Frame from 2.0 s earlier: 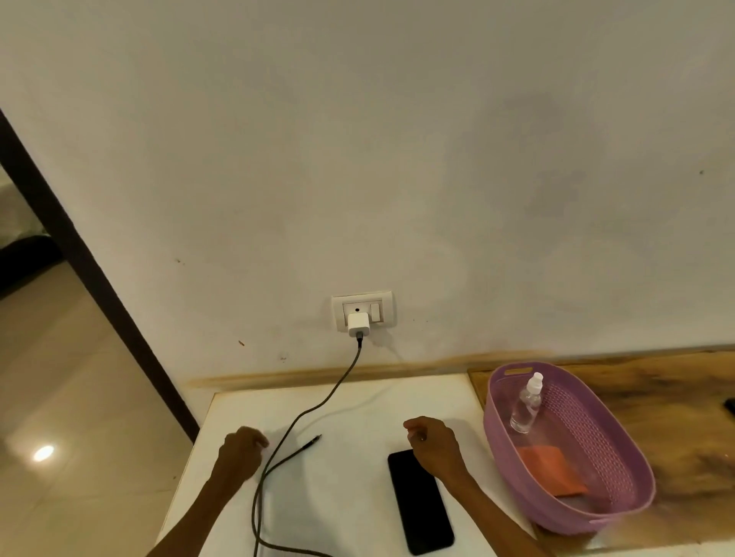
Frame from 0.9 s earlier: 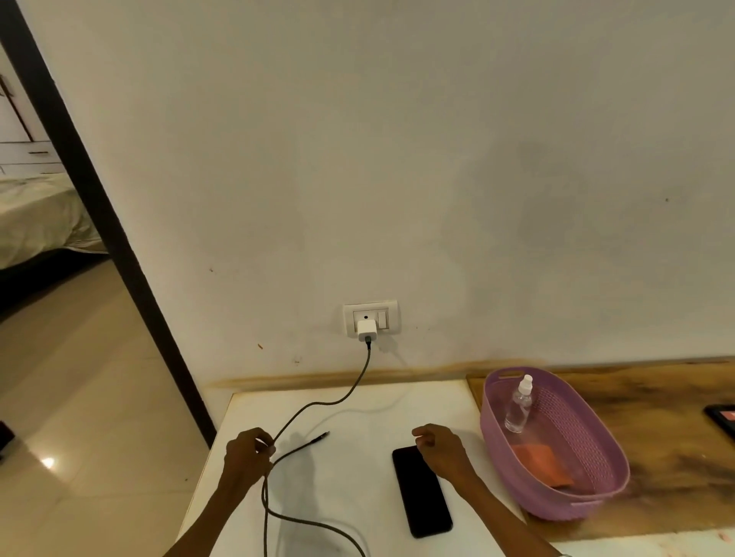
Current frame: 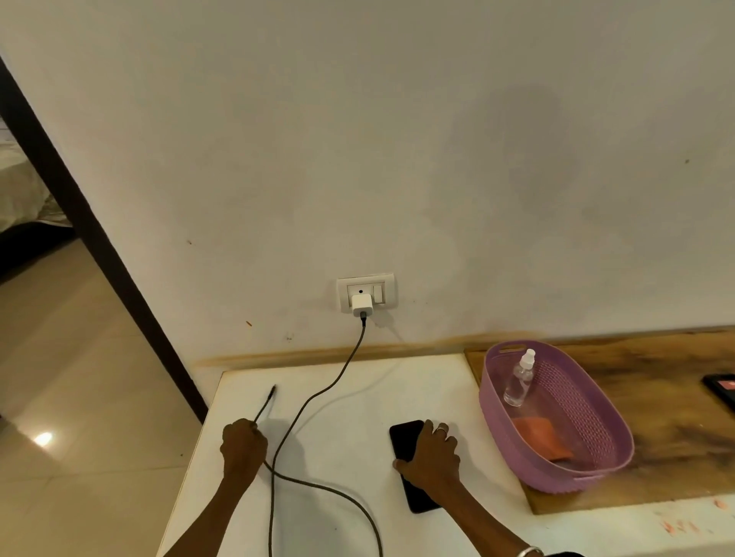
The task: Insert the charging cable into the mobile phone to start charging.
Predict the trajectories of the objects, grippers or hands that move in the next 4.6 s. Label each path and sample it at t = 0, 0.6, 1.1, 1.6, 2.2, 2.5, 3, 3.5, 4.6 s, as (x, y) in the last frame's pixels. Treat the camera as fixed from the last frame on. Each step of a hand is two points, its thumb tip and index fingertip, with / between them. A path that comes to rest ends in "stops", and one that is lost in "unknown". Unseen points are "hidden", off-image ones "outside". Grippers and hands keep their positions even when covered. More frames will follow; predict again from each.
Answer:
dark charging cable: (273, 472) (294, 400) (325, 386) (333, 398) (374, 452) (372, 462) (371, 462) (374, 466) (365, 402)
black smartphone: (415, 464) (411, 467) (408, 402) (425, 337) (440, 292) (440, 285) (436, 279) (432, 284) (461, 262)
left hand: (250, 436)/(253, 434) (243, 319)/(247, 300) (280, 285)/(288, 274) (350, 305)/(365, 302) (419, 334)/(428, 337) (414, 323)/(420, 324) (406, 323)/(411, 326) (404, 330)/(409, 332) (378, 427)/(376, 442)
right hand: (393, 459)/(434, 419) (391, 456)/(423, 432) (401, 392)/(407, 388) (464, 311)/(424, 307) (466, 277)/(431, 267) (466, 271)/(429, 261) (467, 255)/(424, 251) (463, 259)/(420, 255) (492, 241)/(447, 230)

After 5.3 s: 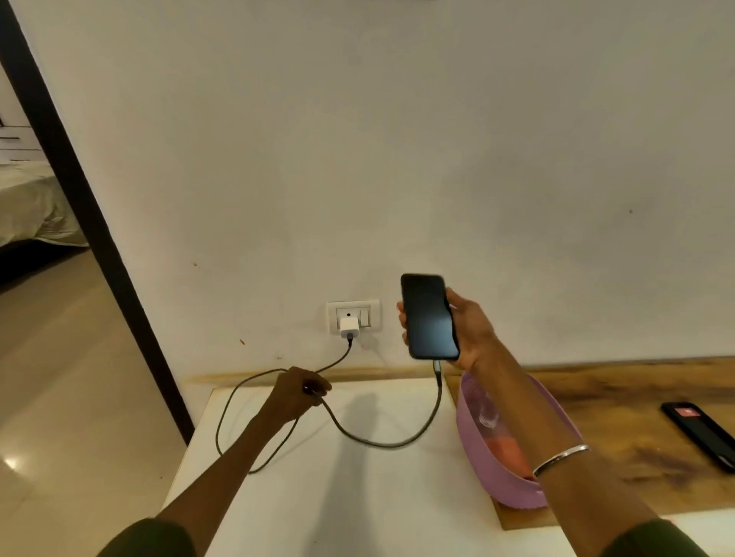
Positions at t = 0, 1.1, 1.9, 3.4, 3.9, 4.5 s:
dark charging cable: (328, 410) (315, 439) (321, 450) (312, 454) stops
black smartphone: (430, 316) (397, 445) (380, 437) stops
left hand: (311, 402)/(322, 395) (247, 424)/(236, 411) (339, 482)/(332, 448) (345, 475)/(346, 456) (344, 479)/(339, 458) (345, 452)/(338, 442)
right hand: (439, 290)/(404, 299) (407, 413)/(406, 435) (385, 420)/(392, 423) (382, 369)/(367, 328) (393, 376)/(374, 337) (393, 436)/(411, 417)

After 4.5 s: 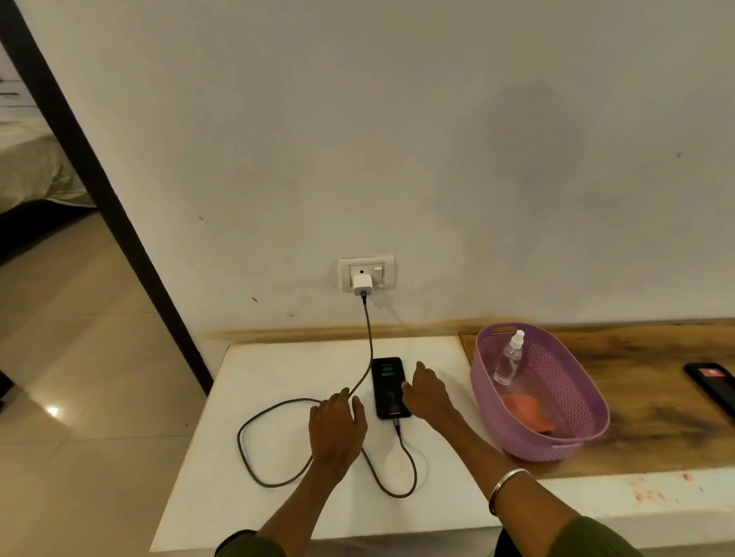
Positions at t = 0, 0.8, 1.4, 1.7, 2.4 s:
left hand: (354, 399)/(346, 390) (363, 422)/(365, 414) (304, 397)/(316, 375) (279, 431)/(283, 417) (297, 439)/(278, 418)
right hand: (402, 385)/(420, 366) (367, 415)/(403, 400) (385, 423)/(419, 408) (391, 435)/(411, 431) (399, 454)/(409, 451)

